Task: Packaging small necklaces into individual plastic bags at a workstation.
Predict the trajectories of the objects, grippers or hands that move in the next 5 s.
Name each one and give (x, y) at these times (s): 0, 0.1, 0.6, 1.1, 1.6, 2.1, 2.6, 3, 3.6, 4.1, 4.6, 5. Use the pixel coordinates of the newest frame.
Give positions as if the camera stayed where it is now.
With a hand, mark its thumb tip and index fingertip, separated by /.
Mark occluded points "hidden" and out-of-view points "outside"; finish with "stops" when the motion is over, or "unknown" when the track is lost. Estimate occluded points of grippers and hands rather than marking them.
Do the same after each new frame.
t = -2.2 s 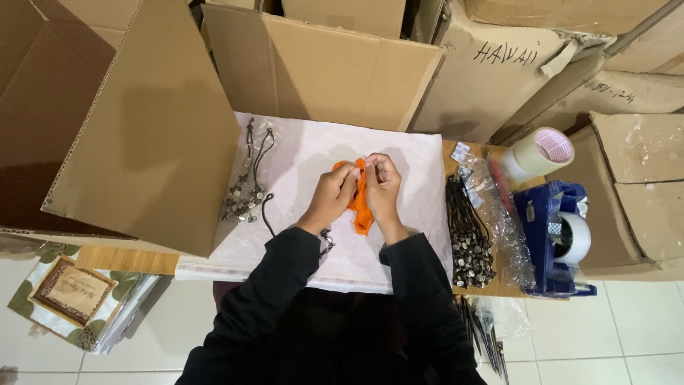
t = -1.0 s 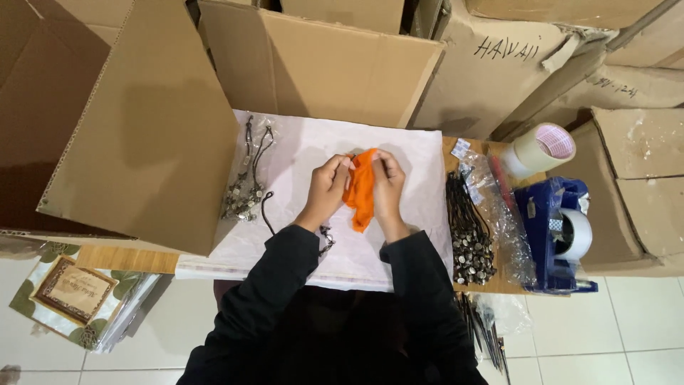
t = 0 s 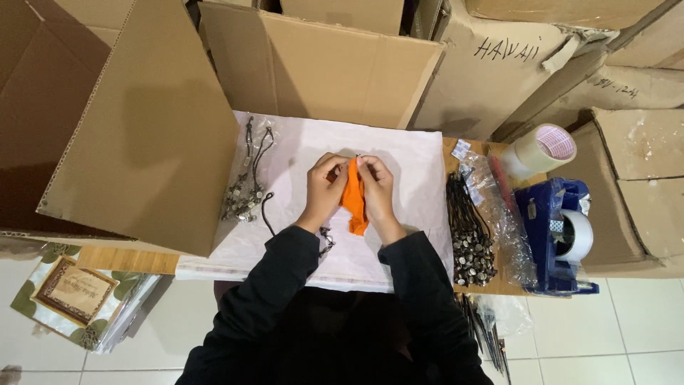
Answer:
left hand: (348, 164)/(353, 164) (347, 164)/(353, 160) (349, 161)/(351, 159) (348, 167)/(356, 157) (344, 162)/(351, 153) (341, 163)/(355, 157) (350, 164)/(353, 155) (348, 161)/(352, 155) (329, 153)/(333, 145) (348, 162)/(354, 156) (307, 150)/(310, 140) (305, 145)/(307, 137)
right hand: (358, 158)/(355, 160) (355, 159)/(353, 160) (355, 159)/(360, 157) (359, 160)/(357, 155) (353, 163)/(355, 158) (354, 164)/(356, 160) (362, 160)/(359, 163) (357, 164)/(362, 163) (349, 168)/(356, 171) (353, 165)/(361, 166) (342, 173)/(352, 174) (322, 199)/(328, 183)

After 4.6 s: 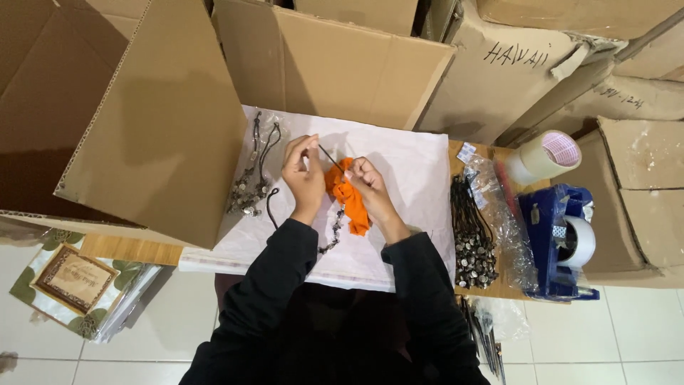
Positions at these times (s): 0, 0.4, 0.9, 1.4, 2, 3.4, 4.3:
orange cloth: (348, 197) (346, 195) (366, 182) (358, 197) (355, 197) (344, 195) (347, 200)
left hand: (315, 146)/(318, 136) (312, 141)/(315, 133) (351, 157)/(351, 151) (358, 160)/(357, 155) (357, 160)/(356, 156) (321, 143)/(326, 137) (342, 152)/(323, 132)
right hand: (348, 170)/(357, 172) (328, 196)/(333, 180) (387, 153)/(392, 153) (357, 164)/(361, 159) (359, 159)/(352, 166) (337, 176)/(338, 191) (338, 175)/(341, 187)

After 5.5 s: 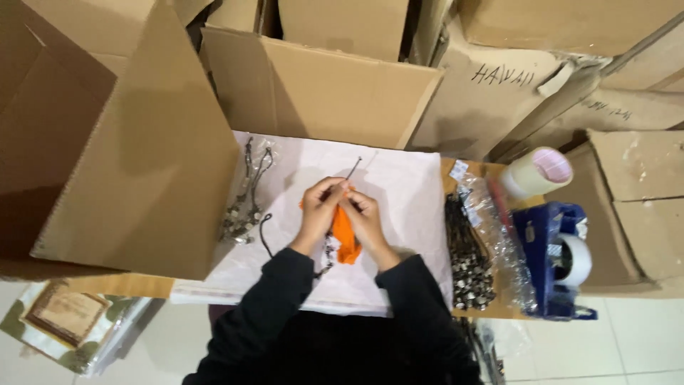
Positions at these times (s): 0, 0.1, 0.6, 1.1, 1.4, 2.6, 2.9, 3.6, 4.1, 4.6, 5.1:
orange cloth: (343, 230) (346, 232) (351, 230) (348, 227) (344, 228) (352, 225) (343, 227) (339, 227) (351, 214) (395, 192) (362, 203)
black cord necklace with silver beads: (329, 245) (332, 245) (339, 248) (332, 244) (330, 248) (329, 237) (325, 238) (333, 244) (340, 237) (356, 215) (359, 198)
left hand: (347, 185)/(352, 183) (351, 185)/(355, 183) (346, 181)/(349, 181) (334, 177)/(339, 176) (327, 174)/(333, 173) (350, 185)/(349, 180) (328, 178)/(329, 169) (311, 170)/(310, 162) (322, 171)/(322, 168) (369, 224)/(375, 208) (357, 200)/(364, 179)
right hand: (340, 197)/(336, 204) (341, 198)/(339, 204) (341, 203)/(339, 207) (333, 203)/(335, 217) (327, 216)/(331, 225) (369, 191)/(355, 188) (340, 211)/(332, 202) (341, 206)/(328, 198) (371, 187)/(365, 187) (423, 177)/(421, 166) (374, 185)/(366, 175)

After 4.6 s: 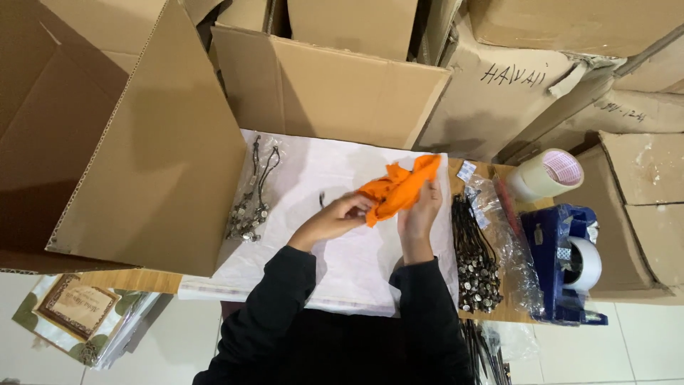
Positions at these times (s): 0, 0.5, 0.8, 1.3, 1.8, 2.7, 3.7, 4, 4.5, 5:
orange cloth: (398, 189) (364, 200) (358, 204) (352, 206) (387, 185) (370, 199) (348, 205) stops
black cord necklace with silver beads: (358, 212) (360, 194) (362, 194) (358, 187) (354, 190) (356, 183) (352, 183) (350, 186) (351, 188) (351, 183)
left hand: (370, 221)/(377, 205) (357, 196)/(365, 175) (359, 173)/(367, 162) (359, 186)/(367, 170) (347, 172)/(350, 163) (353, 175)/(354, 169) stops
right hand: (426, 175)/(424, 163) (376, 182)/(368, 172) (372, 183)/(362, 181) (372, 182)/(355, 192) (420, 186)/(403, 185) (394, 175)/(386, 177) (356, 183)/(353, 186) (352, 183)/(347, 190) (357, 182)/(349, 196) (358, 183)/(351, 186)

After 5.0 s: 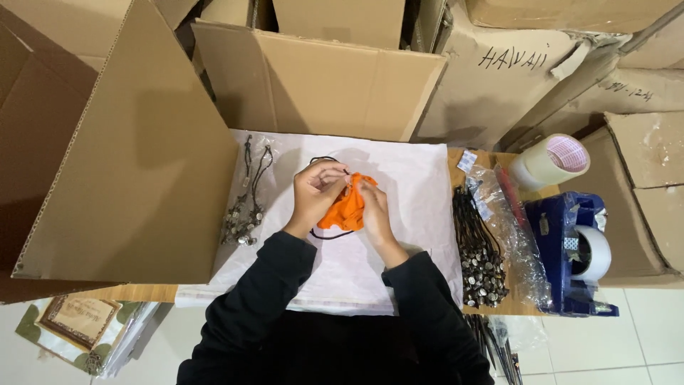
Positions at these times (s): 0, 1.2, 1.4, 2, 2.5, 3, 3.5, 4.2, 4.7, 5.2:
orange cloth: (347, 206) (361, 200) (352, 207) (349, 208) (357, 204) (348, 208) (361, 204) (351, 208) (361, 206) (371, 203)
left hand: (348, 177)/(345, 167) (351, 180)/(349, 172) (348, 179)/(348, 171) (350, 178)/(350, 170) (350, 177)/(349, 171) (347, 177)/(344, 170) (348, 175)/(344, 170) (351, 176)/(348, 172) (362, 186)/(362, 178) (354, 182)/(355, 176)
right hand: (355, 183)/(347, 186) (382, 167)/(368, 162) (354, 179)/(348, 173) (351, 184)/(347, 180) (371, 173)/(359, 172) (353, 181)/(350, 178) (387, 171)/(379, 180) (357, 181)/(355, 178) (384, 175)/(379, 173) (396, 185)/(399, 187)

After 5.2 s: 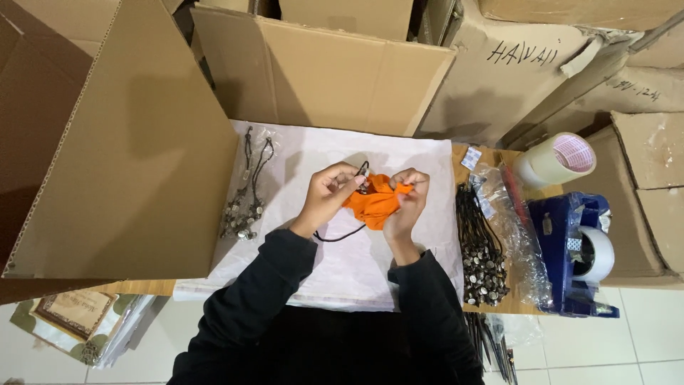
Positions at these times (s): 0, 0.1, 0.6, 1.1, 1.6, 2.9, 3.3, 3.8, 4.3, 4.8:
orange cloth: (376, 201) (369, 203) (360, 204) (364, 201) (362, 204) (357, 203) stops
right hand: (402, 184)/(405, 186) (389, 184)/(391, 186) (373, 174)/(364, 170) (378, 172)/(371, 161) (377, 172)/(371, 165) (370, 175)/(367, 168) (363, 177)/(357, 173) (374, 176)/(369, 172) (372, 174)/(366, 169) (367, 177)/(359, 164)

